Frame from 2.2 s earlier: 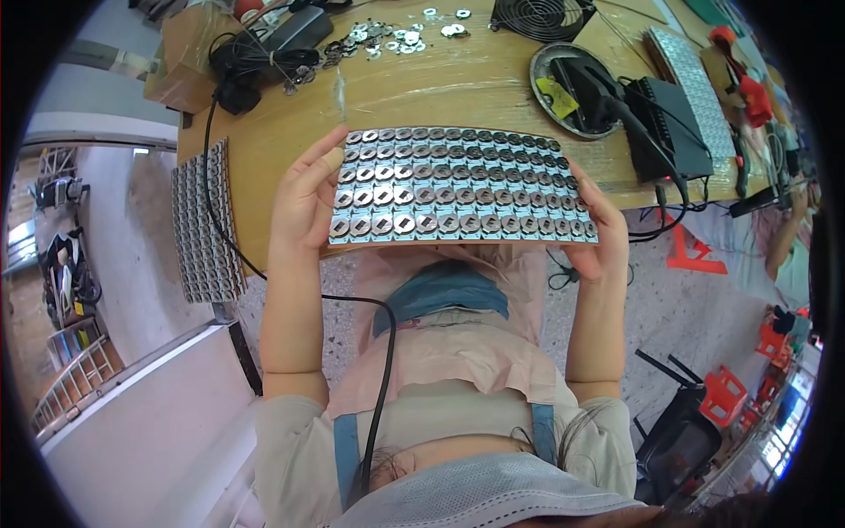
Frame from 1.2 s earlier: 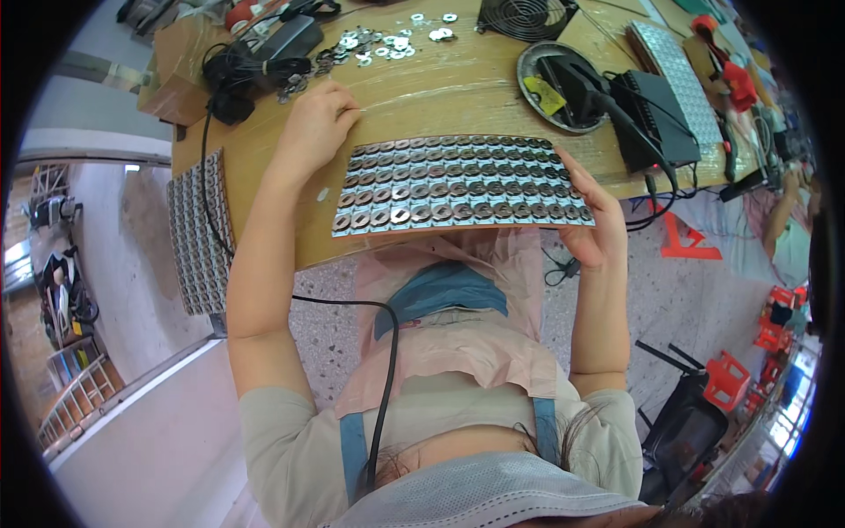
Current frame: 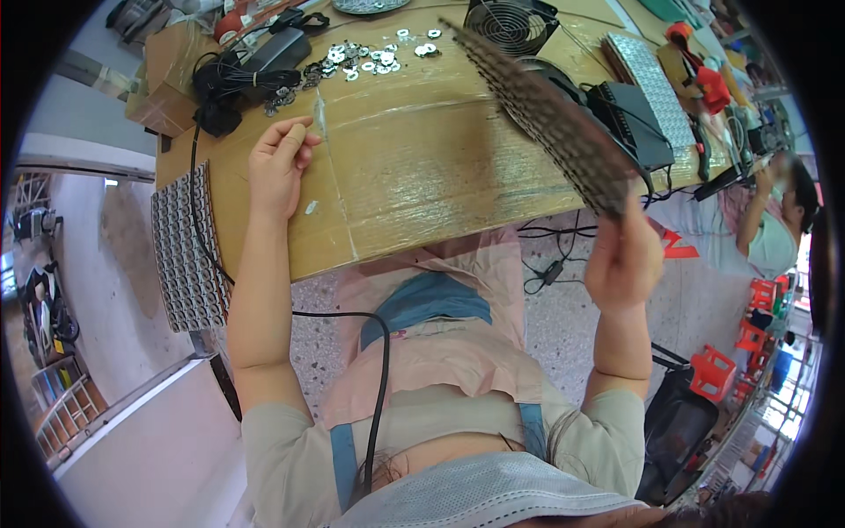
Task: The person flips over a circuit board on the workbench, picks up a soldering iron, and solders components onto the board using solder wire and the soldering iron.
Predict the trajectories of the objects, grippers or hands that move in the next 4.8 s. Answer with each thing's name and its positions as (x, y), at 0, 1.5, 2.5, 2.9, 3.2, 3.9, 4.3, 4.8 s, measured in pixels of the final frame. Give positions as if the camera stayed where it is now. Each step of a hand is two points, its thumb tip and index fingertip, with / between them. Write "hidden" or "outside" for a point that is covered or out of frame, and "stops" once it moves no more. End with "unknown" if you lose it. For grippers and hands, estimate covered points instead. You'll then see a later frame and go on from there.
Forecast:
circuit board panel: (552, 119) (465, 181) stops
black soldering iron: hidden (577, 141) (458, 113) (453, 120) (472, 103) (585, 124) (472, 110) (461, 112)
left hand: (299, 128)/(307, 120) (374, 139)/(370, 136) (380, 139)/(375, 138) (379, 140)/(374, 139) (376, 133)/(370, 129) (371, 131)/(367, 130) (378, 134)/(374, 133) (377, 138)/(374, 135)
right hand: (613, 212)/(644, 168) (581, 160)/(589, 136) (457, 133)/(460, 110) (455, 139)/(453, 116) (480, 129)/(483, 106) (575, 136)/(585, 121) (463, 125)/(468, 110) (457, 131)/(463, 111)

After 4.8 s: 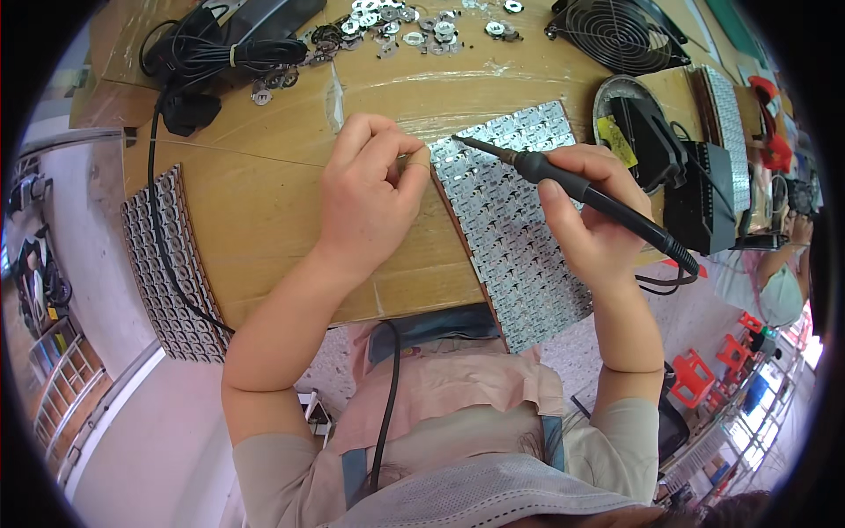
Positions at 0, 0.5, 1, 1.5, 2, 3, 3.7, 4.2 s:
black soldering iron: (568, 182) (561, 187) (575, 202) (571, 204) (582, 216) (585, 240) (587, 235) (581, 250)
thin solder wire: (304, 162) (305, 164) (308, 164) (309, 161) (310, 163) (320, 166) (317, 170) (324, 168)
left hand: (419, 153)/(415, 150) (421, 154)/(414, 151) (430, 167)/(425, 162) (432, 165)/(427, 163) (431, 167)/(425, 164) (438, 180)/(432, 180) (437, 182)/(433, 181) (449, 197)/(443, 194)
right hand: (542, 185)/(558, 159) (539, 192)/(556, 167) (554, 207)/(574, 184) (546, 208)/(568, 185) (558, 216)/(577, 193) (560, 240)/(581, 218) (564, 237)/(585, 213) (558, 250)/(579, 230)

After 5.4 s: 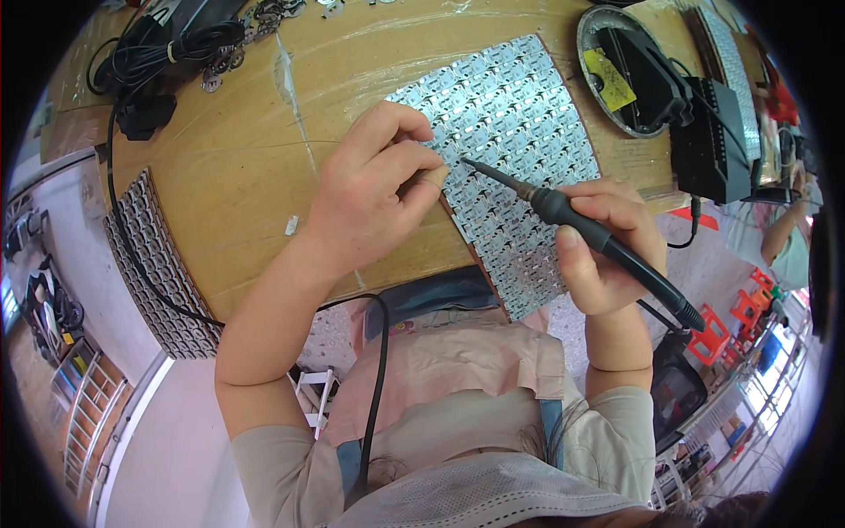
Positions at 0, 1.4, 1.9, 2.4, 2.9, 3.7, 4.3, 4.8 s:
black soldering iron: (584, 227) (589, 246) (597, 265) (589, 267) (596, 281) (595, 299) (609, 311) (600, 316)
thin solder wire: (293, 143) (313, 207) (324, 218) (321, 219) (329, 228) (340, 236) (339, 305) (347, 205)
left hand: (430, 168)/(431, 162) (442, 199)/(439, 195) (453, 214)/(449, 211) (454, 211)/(454, 207) (468, 228)/(471, 223) (476, 241)/(484, 234) (466, 308)/(471, 300) (475, 252)/(476, 248)
right hand: (557, 226)/(581, 204) (561, 244)/(586, 223) (578, 267)/(602, 245) (568, 265)/(590, 245) (576, 279)/(598, 259) (575, 296)/(597, 279) (593, 312)/(615, 295) (583, 313)/(606, 299)

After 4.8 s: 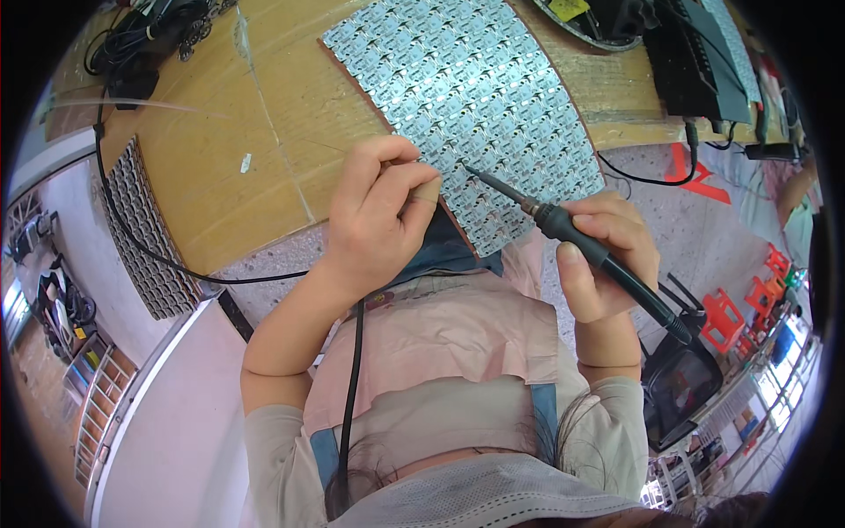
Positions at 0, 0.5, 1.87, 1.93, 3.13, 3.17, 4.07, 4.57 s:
circuit board panel: (469, 102) (468, 103) (476, 114) (477, 115) (434, 68) stops
black soldering iron: (581, 242) hidden (585, 278) (585, 276) (577, 217) (580, 223) (581, 249) (570, 251)
thin solder wire: (291, 135) (296, 146) (310, 153) (311, 153) (290, 166) (289, 167) (297, 171) (299, 168)
left hand: (431, 179)/(427, 171) (433, 175)/(430, 170) (458, 211)/(461, 204) (458, 207)/(464, 202) (416, 170)/(411, 166) (417, 173)/(413, 168) (427, 194)/(422, 185) (430, 192)/(432, 182)

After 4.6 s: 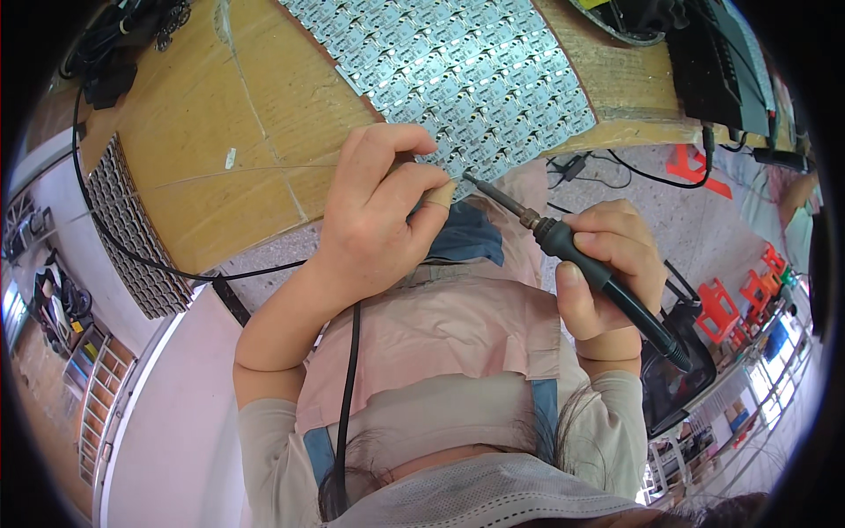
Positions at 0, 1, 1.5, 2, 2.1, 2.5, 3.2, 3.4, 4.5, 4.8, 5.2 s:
circuit board panel: (442, 57) (450, 48) (448, 52) (443, 55) (443, 55) (438, 56) (428, 95) stops
black soldering iron: (582, 261) (612, 245) (614, 233) (613, 231) (619, 231) (602, 203) (617, 233) (606, 235) (607, 238) (592, 216) (605, 227)
thin solder wire: (288, 165) (308, 137) (303, 127) (301, 126) (301, 122) (294, 111) (269, 184) (280, 156) (280, 147) (276, 146) (266, 138)
left hand: (432, 188)/(435, 180) (457, 165)/(465, 161) (448, 157)/(452, 148) (448, 154)/(454, 145) (444, 154)/(449, 142) (445, 135)/(451, 125) (429, 191)/(430, 183) (434, 165)/(438, 157) (429, 165)/(430, 151) (433, 152)/(439, 141) (417, 150)/(419, 136)
right hand: (558, 258)/(586, 238) (593, 239)/(619, 222) (594, 231)/(623, 212) (591, 226)/(618, 208) (598, 229)/(626, 212) (578, 201)/(608, 179) (597, 234)/(624, 210) (587, 231)/(611, 211) (582, 232)/(614, 212) (565, 210)/(597, 189) (575, 219)/(607, 197)

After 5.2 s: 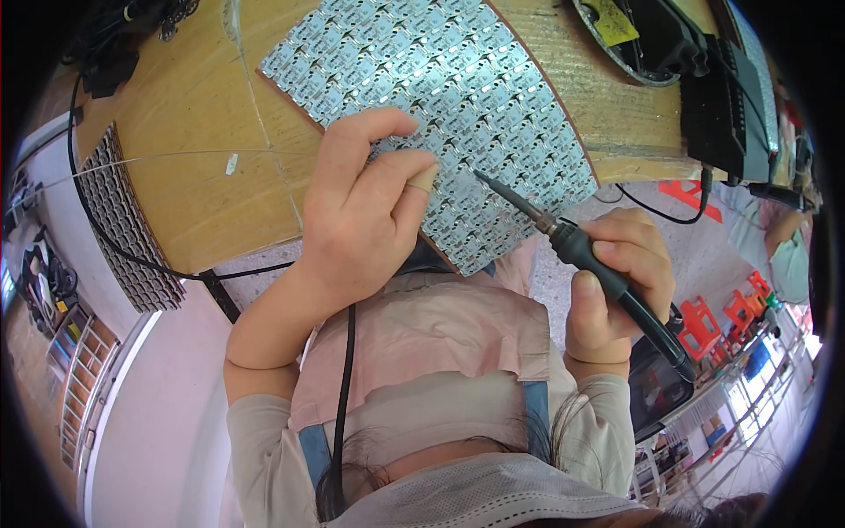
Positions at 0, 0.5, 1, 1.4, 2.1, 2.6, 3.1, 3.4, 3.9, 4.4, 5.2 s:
black soldering iron: (595, 268) (575, 239) (606, 239) (588, 238) (606, 246) (690, 139) (676, 189) (646, 235) (580, 228) (572, 222) (592, 231)
thin solder wire: (271, 149) (270, 144) (223, 142) (259, 174) (259, 150) (266, 199) (250, 189) (244, 182) (252, 172) (254, 172) (256, 184)
left hand: (421, 172)/(425, 160) (425, 159)/(432, 147) (378, 139)/(374, 129) (416, 159)/(415, 155) (409, 160)/(409, 157) (412, 221)/(417, 223) (390, 209)/(388, 204) (391, 160)/(388, 158) (403, 168)/(400, 163) stops
right hand: (568, 257)/(601, 241) (547, 232)/(578, 211) (580, 252)/(614, 220) (561, 234)/(593, 212) (585, 239)/(618, 218) (692, 132)/(696, 129) (661, 175)/(682, 164) (630, 238)/(663, 212) (559, 222)/(587, 196) (549, 220)/(575, 192) (571, 226)/(598, 202)

